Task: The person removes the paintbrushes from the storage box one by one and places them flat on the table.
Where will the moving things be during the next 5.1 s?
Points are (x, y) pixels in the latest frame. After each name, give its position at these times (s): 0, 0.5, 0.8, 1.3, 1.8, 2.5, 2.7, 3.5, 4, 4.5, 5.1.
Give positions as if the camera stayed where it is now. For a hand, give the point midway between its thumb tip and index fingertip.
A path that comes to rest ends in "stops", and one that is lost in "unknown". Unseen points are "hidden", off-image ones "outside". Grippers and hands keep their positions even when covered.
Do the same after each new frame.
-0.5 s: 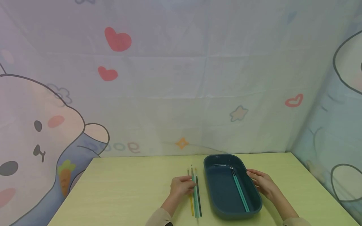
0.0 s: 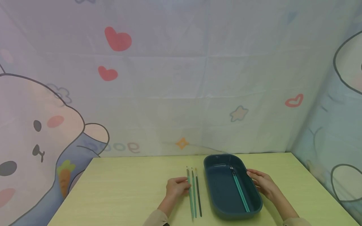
left hand: (187, 177) (186, 178) (185, 178) (185, 179) (185, 178) (183, 177) (183, 177) (183, 171) (190, 168) (197, 166) (206, 164)

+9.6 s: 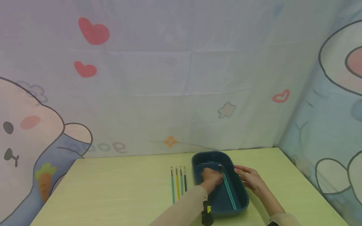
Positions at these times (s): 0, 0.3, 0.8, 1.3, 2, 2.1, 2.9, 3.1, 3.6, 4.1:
teal paintbrush: (227, 187) (227, 188) (224, 188) (224, 188) (220, 187) (220, 187) (220, 180) (218, 179) (215, 180) (211, 181)
left hand: (219, 173) (219, 174) (218, 175) (219, 174) (216, 171) (215, 170) (214, 163) (213, 160) (211, 161) (206, 161)

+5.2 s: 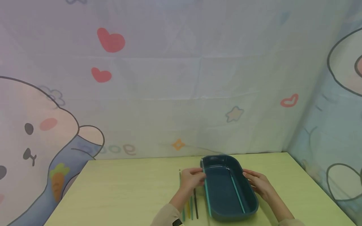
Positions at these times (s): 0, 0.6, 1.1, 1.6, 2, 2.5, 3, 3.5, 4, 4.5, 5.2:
teal paintbrush: (206, 188) (200, 190) (194, 191) (189, 193) (184, 194) (181, 195) stops
left hand: (201, 169) (196, 172) (190, 173) (184, 175) (181, 176) (178, 178) (177, 179) stops

